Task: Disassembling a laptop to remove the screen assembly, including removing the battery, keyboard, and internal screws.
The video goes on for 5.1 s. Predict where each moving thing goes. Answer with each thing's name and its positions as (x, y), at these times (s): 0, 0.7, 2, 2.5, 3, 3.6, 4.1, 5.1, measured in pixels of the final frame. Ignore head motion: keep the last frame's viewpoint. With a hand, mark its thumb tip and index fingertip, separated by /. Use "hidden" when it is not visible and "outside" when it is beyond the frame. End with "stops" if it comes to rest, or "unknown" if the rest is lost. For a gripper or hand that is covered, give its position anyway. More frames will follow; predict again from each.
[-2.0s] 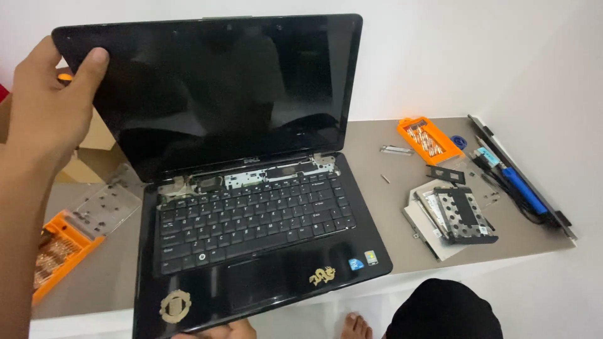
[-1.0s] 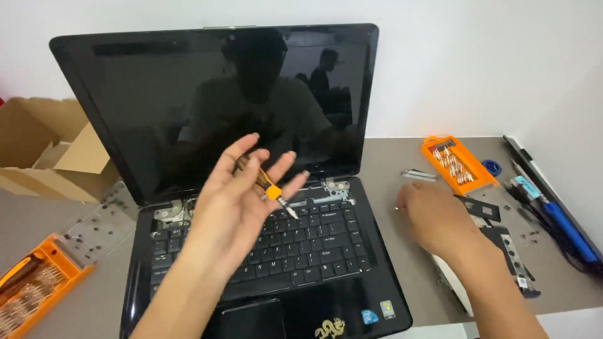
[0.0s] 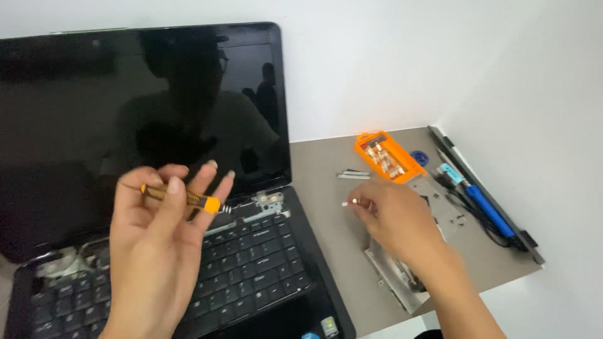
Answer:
orange and black screwdriver: (188, 199) (241, 212) (193, 296) hidden hidden (217, 273) (175, 277) (240, 172)
small silver screwdriver bit: (349, 202) (357, 211) (357, 211) (357, 211) (357, 211) (357, 211) (357, 211) hidden
small silver screwdriver bit: hidden hidden (409, 172) (409, 175) (367, 203) (270, 270) (222, 268) hidden
left hand: (178, 181)/(167, 183) (232, 197)/(232, 184) (205, 303)/(203, 275) unknown
right hand: (353, 209)/(349, 209) (408, 188)/(393, 188) (416, 178)/(399, 171) (413, 183)/(406, 168) (424, 162)/(420, 157) (283, 262)/(284, 254) (213, 285)/(218, 271) (280, 184)/(286, 170)

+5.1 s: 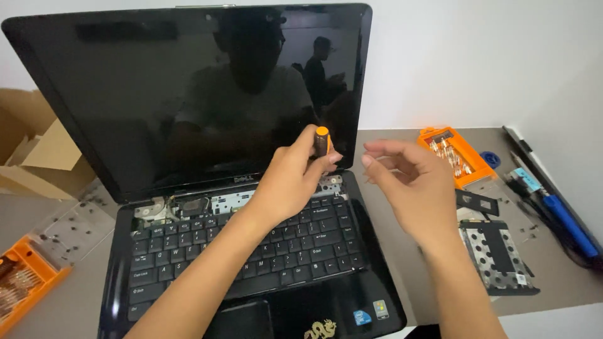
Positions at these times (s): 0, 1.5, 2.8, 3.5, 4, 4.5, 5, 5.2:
orange and black screwdriver: (322, 146) (312, 164) hidden hidden hidden hidden hidden (328, 167)
left hand: (337, 159)/(333, 152) (331, 160)/(336, 163) (338, 166)/(336, 162) (40, 158)/(35, 149) (37, 118)/(68, 125) (57, 124)/(84, 148) (59, 124)/(85, 141) (64, 124)/(87, 145)
right hand: (362, 162)/(369, 149) (318, 144)/(341, 145) (327, 151)/(338, 158) (309, 167)/(336, 166) (310, 163)/(338, 166) (315, 158)/(342, 167) (320, 175)/(338, 169) (326, 178)/(339, 169)

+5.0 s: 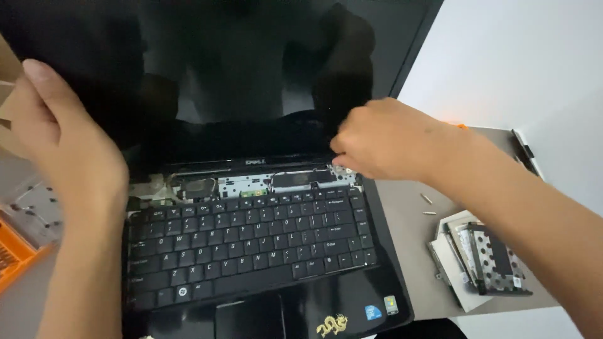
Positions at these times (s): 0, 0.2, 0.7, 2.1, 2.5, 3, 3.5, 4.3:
orange and black screwdriver: hidden (349, 152) (362, 145) hidden hidden (349, 150) (391, 152) (382, 147)
left hand: (34, 73)/(67, 97) (40, 74)/(69, 102) (46, 72)/(78, 86) (58, 79)/(65, 60) (63, 85)/(63, 68) (58, 84)/(60, 59) (45, 70)/(69, 93) (46, 72)/(61, 74)
right hand: (340, 161)/(358, 155) (346, 164)/(360, 156) (344, 152)/(364, 151) (340, 141)/(373, 151) (346, 159)/(369, 153) (348, 158)/(359, 150) (385, 159)/(378, 157) (374, 149)/(381, 156)

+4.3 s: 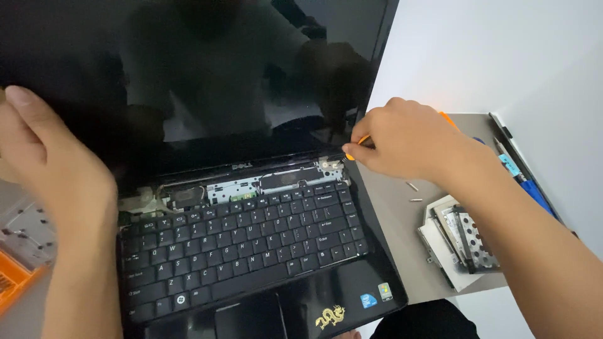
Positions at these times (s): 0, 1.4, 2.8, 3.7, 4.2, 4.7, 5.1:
black Dell laptop: (242, 175) (245, 175) (240, 178) (235, 175) (240, 177) (241, 177) (228, 184)
orange and black screwdriver: (360, 144) hidden hidden hidden hidden hidden (350, 173)
left hand: (21, 99)/(37, 100) (24, 100)/(54, 114) (40, 114)/(25, 112) (20, 105)/(49, 101) (54, 113)/(70, 101) (52, 121)/(60, 109) (3, 120)/(33, 103)
right hand: (352, 147)/(360, 153) (342, 148)/(372, 159) (337, 160)/(358, 155) (324, 157)/(361, 157) (335, 165)/(361, 162) (352, 162)/(359, 155) (339, 186)/(341, 174)

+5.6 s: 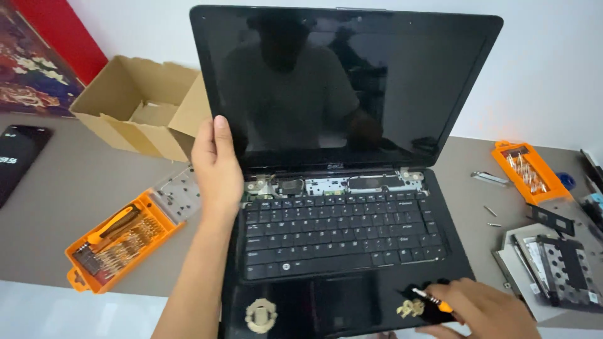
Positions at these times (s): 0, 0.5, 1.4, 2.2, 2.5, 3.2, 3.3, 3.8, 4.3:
black Dell laptop: (335, 176) (331, 178) (301, 205) (321, 215) (334, 223) (331, 243) (331, 247) (332, 243) (329, 253)
orange and black screwdriver: (447, 308) (466, 261) (495, 224) (473, 183) (480, 188) (383, 315) (383, 316) (380, 315) hidden
small silver screwdriver bit: (418, 292) (440, 247) (483, 210) (467, 159) (474, 165) hidden hidden hidden hidden
left hand: (220, 121)/(229, 143) (214, 146)/(229, 149) (218, 259)/(218, 234) (300, 307)/outside (332, 323)/outside outside outside outside/(357, 312) outside/(372, 306)
right hand: (422, 323)/(428, 290) (445, 307)/(449, 259) (469, 239)/(484, 222) (440, 189)/(459, 194) (460, 182)/(452, 182) (364, 328)/(372, 326) (359, 330)/(371, 328) (357, 320)/(384, 332) (345, 305)/(368, 303)

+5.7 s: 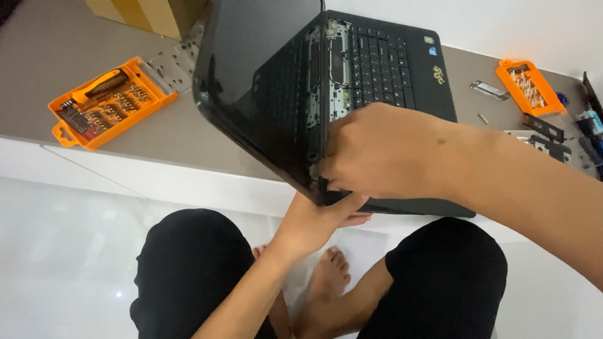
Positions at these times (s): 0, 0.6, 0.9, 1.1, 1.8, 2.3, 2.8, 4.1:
black Dell laptop: (327, 102) (331, 105) (333, 102) (333, 105) (329, 102) (330, 100) (331, 97) (332, 90)
orange and black screwdriver: hidden (410, 199) (392, 207) (378, 205) (364, 196) (367, 194) (365, 193) (375, 194)
small silver screwdriver bit: hidden (374, 187) (364, 196) (349, 207) (334, 195) (335, 192) (335, 190) (345, 191)
left hand: (368, 190)/(369, 175) (362, 213)/(360, 199) (357, 215)/(356, 212) (355, 215)/(357, 204) (351, 209)/(356, 202) (338, 194)/(334, 179) (312, 182)/(316, 177) (315, 173)/(316, 180)
right hand: (358, 164)/(360, 173) (393, 207)/(393, 191) (367, 220)/(370, 188) (362, 215)/(358, 192) (350, 209)/(353, 195) (347, 216)/(353, 194) (344, 212)/(354, 195) (351, 211)/(353, 191)

